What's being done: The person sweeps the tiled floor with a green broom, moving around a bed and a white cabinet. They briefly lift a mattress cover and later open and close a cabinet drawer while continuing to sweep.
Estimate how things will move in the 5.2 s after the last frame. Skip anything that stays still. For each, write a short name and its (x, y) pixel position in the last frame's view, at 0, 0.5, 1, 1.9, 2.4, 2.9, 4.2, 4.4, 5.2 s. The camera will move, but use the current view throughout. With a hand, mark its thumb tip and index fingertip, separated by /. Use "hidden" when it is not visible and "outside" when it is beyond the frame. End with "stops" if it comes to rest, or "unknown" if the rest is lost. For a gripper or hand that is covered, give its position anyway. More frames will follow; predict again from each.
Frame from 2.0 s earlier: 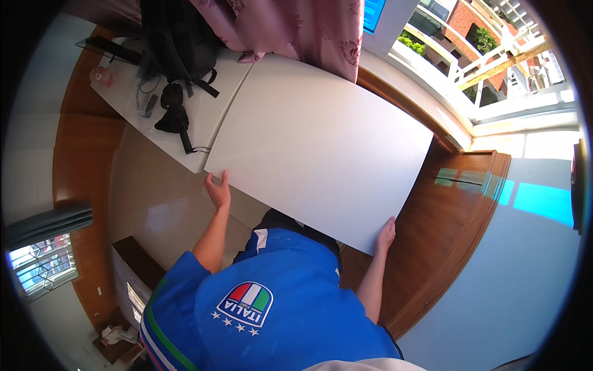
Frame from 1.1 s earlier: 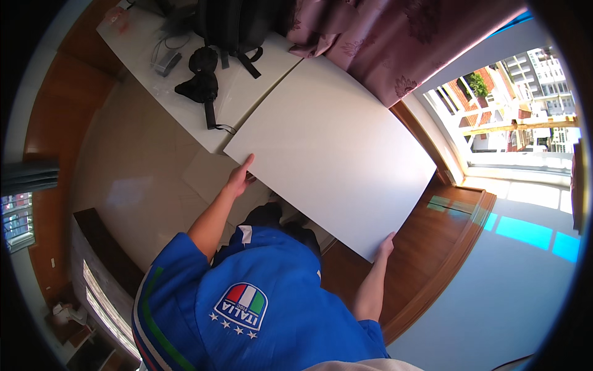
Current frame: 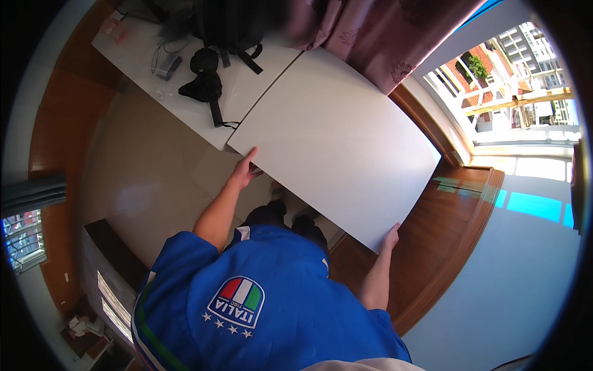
white desk: (335, 148) (344, 149) (344, 150) (350, 147) (349, 147) (346, 144) (344, 146) (348, 148) (331, 145)
left hand: (255, 149)/(260, 152) (227, 132)/(228, 135) (223, 124)/(233, 133) (237, 137)/(226, 133) (333, 94)/(328, 80) (356, 70)/(346, 68) (356, 73)/(349, 68) (352, 73)/(346, 69) (359, 108)/(355, 98)

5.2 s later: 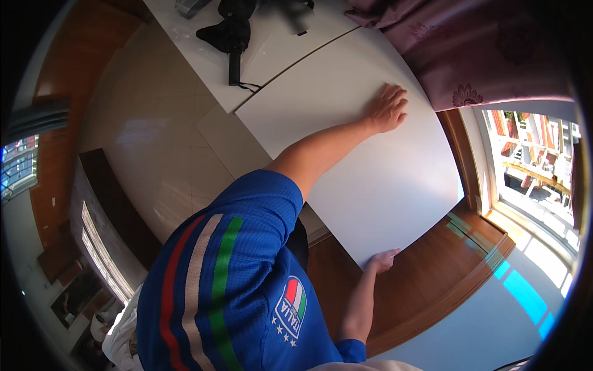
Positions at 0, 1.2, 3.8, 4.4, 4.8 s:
white desk: (361, 144) (350, 165) stops
left hand: (405, 115)/(405, 102) (324, 120)/(322, 104) (278, 184)/(277, 181) (343, 165)/(340, 160) (332, 166)/(330, 159)
right hand: (400, 249)/(388, 253) (406, 247)/(394, 250) (370, 194)/(376, 196) (368, 201)/(374, 202) (359, 205)/(365, 206)

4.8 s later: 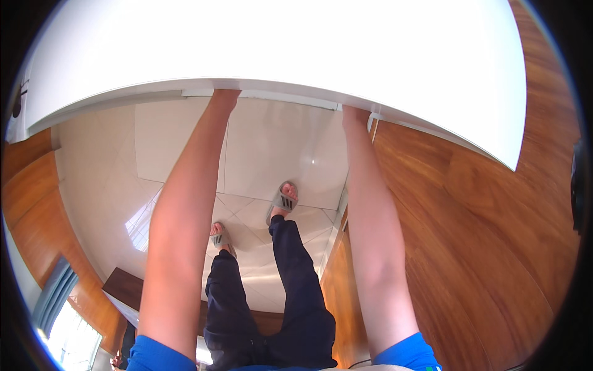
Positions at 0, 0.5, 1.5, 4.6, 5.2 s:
white stool with beige seat: (287, 96) (295, 128) (255, 192) hidden hidden
left hand: (244, 51)/(241, 50) (253, 97)/(237, 108) (212, 223)/(195, 196) (200, 182)/(203, 165) outside
right hand: (350, 66)/(363, 65) (355, 126)/(360, 128) (282, 238)/(303, 228) (220, 179)/(226, 157) outside

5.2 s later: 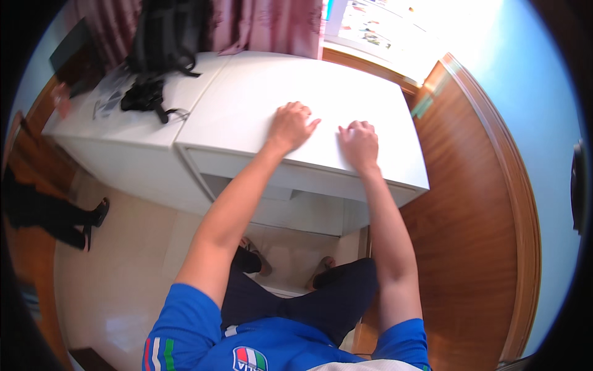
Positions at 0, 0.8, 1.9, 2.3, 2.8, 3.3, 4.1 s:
left hand: (318, 121)/(307, 116) (310, 121)/(300, 112) (313, 125)/(311, 118) (317, 129)/(315, 115) (320, 122)/(317, 105) (321, 123)/(317, 100) (323, 121)/(317, 93)

